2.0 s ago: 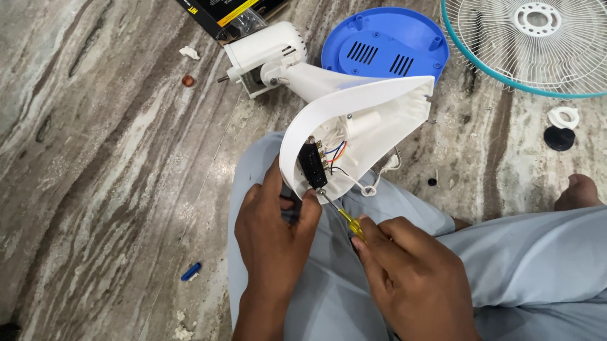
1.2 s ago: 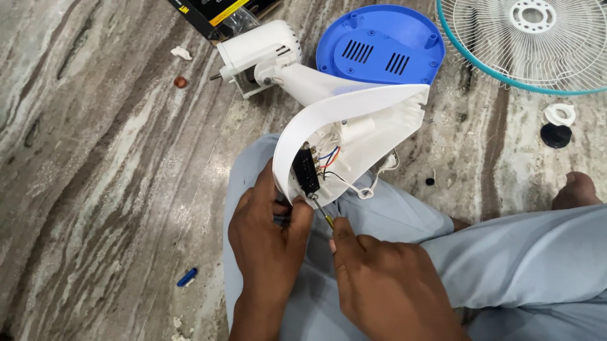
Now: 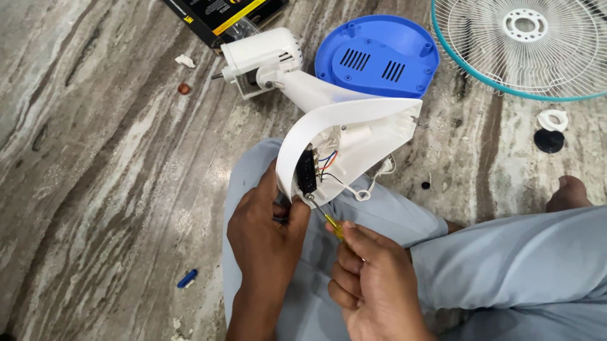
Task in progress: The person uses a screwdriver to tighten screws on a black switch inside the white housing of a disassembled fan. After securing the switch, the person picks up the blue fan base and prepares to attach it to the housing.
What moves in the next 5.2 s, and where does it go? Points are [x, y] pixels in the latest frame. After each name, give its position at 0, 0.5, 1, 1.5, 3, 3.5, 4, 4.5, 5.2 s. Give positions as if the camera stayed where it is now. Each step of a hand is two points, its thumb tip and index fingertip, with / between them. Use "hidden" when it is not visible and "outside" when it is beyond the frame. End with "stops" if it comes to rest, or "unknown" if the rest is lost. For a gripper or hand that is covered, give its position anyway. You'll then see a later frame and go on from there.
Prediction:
yellow-handled screwdriver: [334, 226] [333, 219] [358, 232] [353, 229] [328, 217] [328, 222] [335, 229] [345, 233] [330, 217]
white fan housing with motor: [329, 123] [324, 113] [323, 111] [323, 111] [324, 116] stops
right hand: [349, 221]/[332, 233] [346, 224]/[332, 227] [376, 250]/[359, 224] [355, 242]/[351, 217] [344, 248]/[346, 221] [333, 242]/[333, 221] [348, 223]/[326, 239] [360, 221]/[328, 230] [339, 238]/[336, 222]

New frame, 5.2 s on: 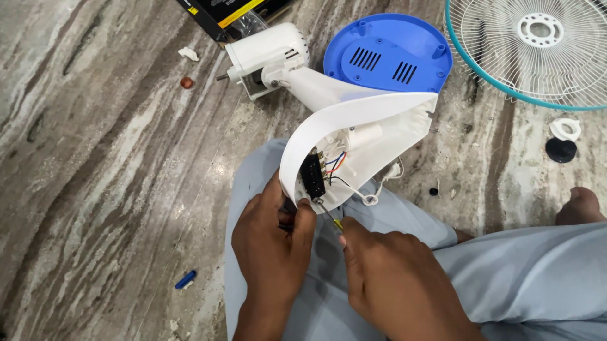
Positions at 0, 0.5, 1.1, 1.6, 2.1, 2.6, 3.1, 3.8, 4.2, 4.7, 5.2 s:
yellow-handled screwdriver: [339, 224] [339, 228] [347, 244] [356, 242] [368, 231] [375, 233] [371, 234] [371, 230] [369, 226] [368, 227] [364, 226]
white fan housing with motor: [337, 123] [339, 127] [339, 116] [345, 121] [347, 110] [347, 108] [348, 105] stops
left hand: [307, 205]/[291, 165] [307, 206]/[293, 167] [315, 202]/[288, 165] [325, 213]/[277, 159] [329, 177]/[291, 143] [322, 168]/[291, 141] [333, 171]/[292, 144] [335, 171]/[301, 145] [334, 170]/[300, 144] [331, 171]/[296, 147] [324, 171]/[297, 148]
right hand: [348, 247]/[345, 230] [346, 229]/[330, 242] [358, 230]/[332, 239] [353, 245]/[339, 231] [354, 241]/[352, 224] [364, 245]/[360, 231] [362, 248]/[357, 228] [361, 239]/[359, 220] [357, 238]/[357, 216] [356, 238]/[354, 219] [357, 236]/[357, 210]

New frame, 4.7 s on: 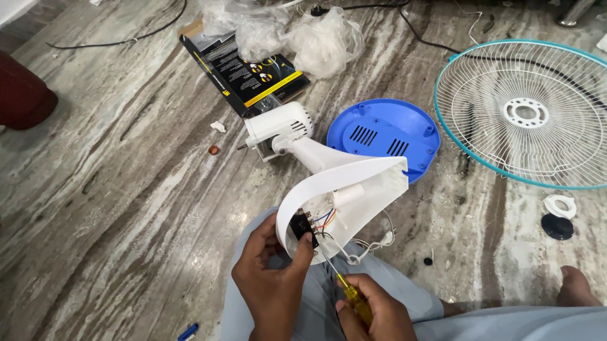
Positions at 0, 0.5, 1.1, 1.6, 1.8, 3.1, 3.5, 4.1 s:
yellow-handled screwdriver: [351, 293] [348, 291] [345, 293] [354, 288] [369, 287] [548, 192] hidden hidden
white plastic ring nut: [560, 206] [560, 206] [560, 206] [560, 206] [560, 206] hidden [556, 199] [537, 200]
black round cap: [557, 226] [557, 226] [557, 226] [557, 226] [557, 226] [557, 226] [550, 223] [527, 221]
left hand: [308, 237]/[281, 215] [303, 236]/[282, 215] [295, 235]/[281, 217] stops
right hand: [339, 304]/[339, 284] [340, 302]/[343, 275] [342, 304]/[343, 278] [352, 298]/[350, 271] [366, 293]/[362, 268] [527, 203]/[538, 200] [550, 217]/[568, 214] [530, 222]/[547, 215]

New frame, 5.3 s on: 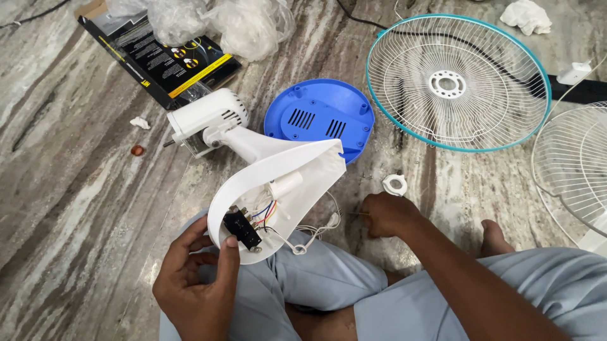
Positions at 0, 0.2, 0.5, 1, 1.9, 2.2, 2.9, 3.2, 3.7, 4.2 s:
yellow-handled screwdriver: [362, 214] [374, 201] [353, 210] [355, 197] hidden hidden [358, 146] [402, 141] [449, 129] [465, 146]
blue fan base: [318, 117] [318, 117] [318, 117] [318, 117] [318, 117] [320, 119] [337, 123] [356, 102] [388, 95] [397, 100]
left hand: [231, 239]/[207, 220] [229, 242]/[204, 223] [229, 240]/[207, 222] [226, 239]/[203, 223] [226, 237]/[206, 225] [224, 237]/[184, 219] [232, 245]/[196, 222] [229, 243]/[197, 222] [229, 242]/[203, 223] [230, 242]/[205, 221]
right hand: [368, 232]/[370, 218] [363, 224]/[377, 211] [346, 234]/[336, 199] [351, 215]/[343, 194] [352, 182]/[347, 140] [358, 176]/[349, 157] [363, 157]/[362, 141] [379, 135]/[387, 132] [431, 114]/[433, 130] [450, 126]/[451, 143]

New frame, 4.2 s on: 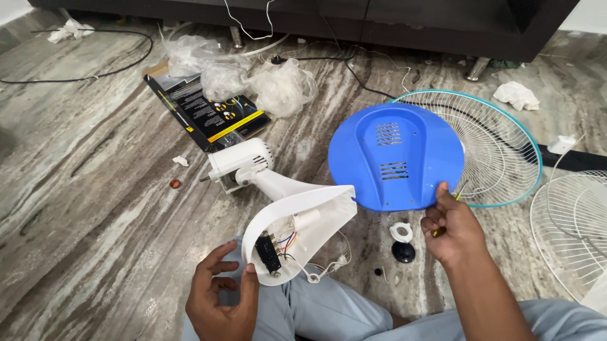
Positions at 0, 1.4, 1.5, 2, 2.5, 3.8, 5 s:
yellow-handled screwdriver: [455, 199] hidden hidden hidden [439, 247] [435, 221] [420, 222]
white fan housing with motor: [286, 207] [244, 161] stops
blue fan base: [396, 157] [308, 231] [311, 238] [352, 285] [323, 286] [320, 237] [316, 239]
left hand: [251, 267]/[232, 247] [247, 300]/[265, 273] [244, 303]/[248, 256] [278, 302]/[288, 274] [254, 287]/[259, 269] [254, 311]/[235, 270] [236, 267]/[223, 233]
right hand: [442, 181]/[443, 196] [294, 308]/[297, 307] [292, 313]/[294, 310] [286, 335]/[285, 324] [405, 230]/[399, 222] [405, 214]/[405, 230] [393, 208]/[385, 211]

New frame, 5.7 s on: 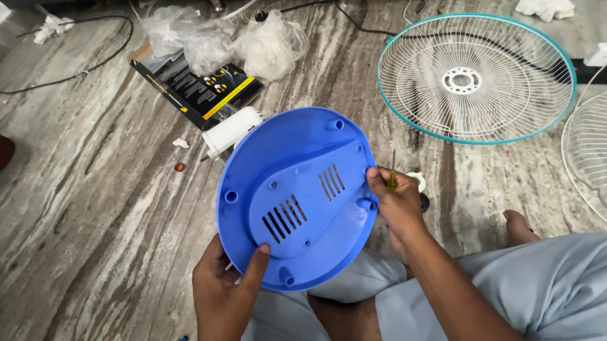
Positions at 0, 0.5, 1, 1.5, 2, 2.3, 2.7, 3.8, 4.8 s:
yellow-handled screwdriver: [392, 180] [382, 179] [349, 207] [343, 209] [351, 200] [364, 193] [367, 185] [358, 175] [355, 174]
blue fan base: [297, 199] [297, 208] [217, 227] [224, 229] [231, 225] [234, 219] [239, 220] [253, 219] [251, 208]
left hand: [264, 248]/[250, 227] [268, 254]/[250, 229] [179, 275]/[167, 241] [177, 280]/[164, 264] [199, 275]/[189, 259] [206, 279]/[185, 258] [218, 272]/[190, 247] [232, 269]/[212, 249] [237, 256]/[216, 247]
right hand: [370, 170]/[362, 178] [366, 169]/[362, 183] [310, 201]/[323, 178] [314, 201]/[307, 191] [314, 200]/[312, 186] [328, 193]/[325, 175] [331, 182]/[326, 172] [329, 178]/[328, 167] [321, 174]/[321, 171]

